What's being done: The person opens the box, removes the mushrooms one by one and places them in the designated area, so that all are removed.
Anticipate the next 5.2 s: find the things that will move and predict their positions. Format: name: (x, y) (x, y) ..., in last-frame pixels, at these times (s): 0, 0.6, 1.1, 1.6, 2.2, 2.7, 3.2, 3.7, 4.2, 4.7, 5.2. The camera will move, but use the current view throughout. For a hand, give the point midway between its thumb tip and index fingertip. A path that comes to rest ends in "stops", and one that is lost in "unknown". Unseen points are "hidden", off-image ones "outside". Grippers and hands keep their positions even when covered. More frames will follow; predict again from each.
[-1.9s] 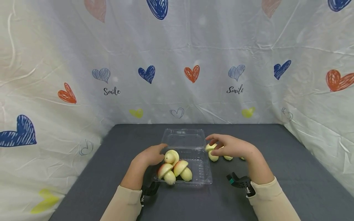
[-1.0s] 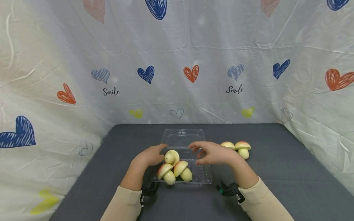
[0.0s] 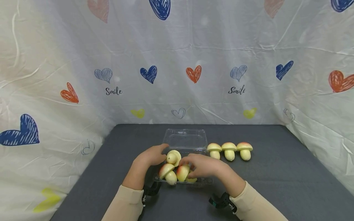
cream toy mushroom with red-tipped cap: (185, 173) (186, 174) (186, 172) (188, 170) (193, 166) (198, 164) (205, 161) (212, 158) (217, 160) (223, 164) (218, 167)
right hand: (182, 173) (183, 173) (182, 172) (184, 169) (192, 164) (195, 163) (203, 160) (208, 157) (215, 158) (222, 160) (220, 166)

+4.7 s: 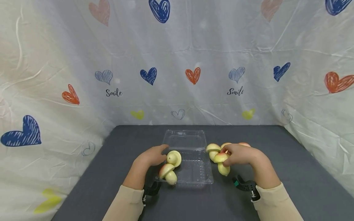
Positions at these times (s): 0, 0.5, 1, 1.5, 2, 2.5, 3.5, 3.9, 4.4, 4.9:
cream toy mushroom with red-tipped cap: (222, 163) (218, 166) stops
right hand: (221, 160) (219, 166) (218, 167) (218, 165) (217, 160) (210, 158) (195, 159) (190, 161) (181, 164) (177, 164)

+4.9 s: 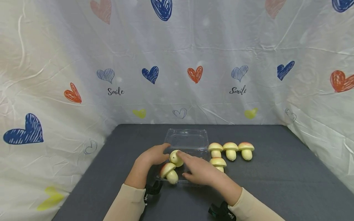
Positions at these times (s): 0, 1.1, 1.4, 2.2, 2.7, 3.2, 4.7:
cream toy mushroom with red-tipped cap: (176, 158) (177, 158) (178, 160) (182, 160) (183, 162) (186, 163) (195, 155)
right hand: (178, 164) (178, 165) (177, 165) (183, 162) (180, 162) (182, 163) (191, 153)

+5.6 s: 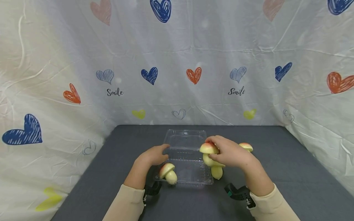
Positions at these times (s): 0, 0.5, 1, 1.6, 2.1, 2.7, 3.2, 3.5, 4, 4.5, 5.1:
cream toy mushroom with red-tipped cap: (209, 152) (215, 154) (224, 159) (230, 162) (232, 164) stops
right hand: (207, 151) (213, 152) (225, 156) (231, 159) (232, 162) (231, 163) (231, 159) (229, 155) (225, 151) (217, 147) (207, 149)

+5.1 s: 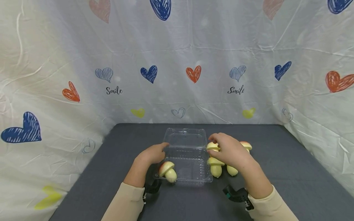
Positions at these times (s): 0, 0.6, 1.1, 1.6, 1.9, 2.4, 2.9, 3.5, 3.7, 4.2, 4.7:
cream toy mushroom with red-tipped cap: (168, 171) (168, 171) (168, 171) (168, 171) (168, 171) (168, 172) (171, 171) (174, 171) (176, 171) (178, 171) (182, 165)
right hand: (207, 147) (194, 151) (185, 159) (179, 167) (174, 168) (170, 170) (172, 170) (172, 169) (173, 169) (174, 167) (179, 163)

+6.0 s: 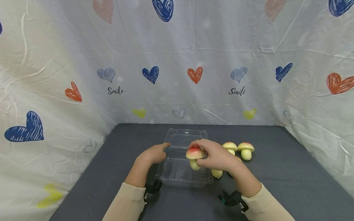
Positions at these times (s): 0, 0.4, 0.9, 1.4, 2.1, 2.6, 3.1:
cream toy mushroom with red-tipped cap: (195, 157) (204, 155) (213, 153) (220, 152) (230, 154) (239, 157) (246, 158)
right hand: (193, 155) (202, 154) (211, 152) (217, 151) (228, 153) (239, 155) (247, 156)

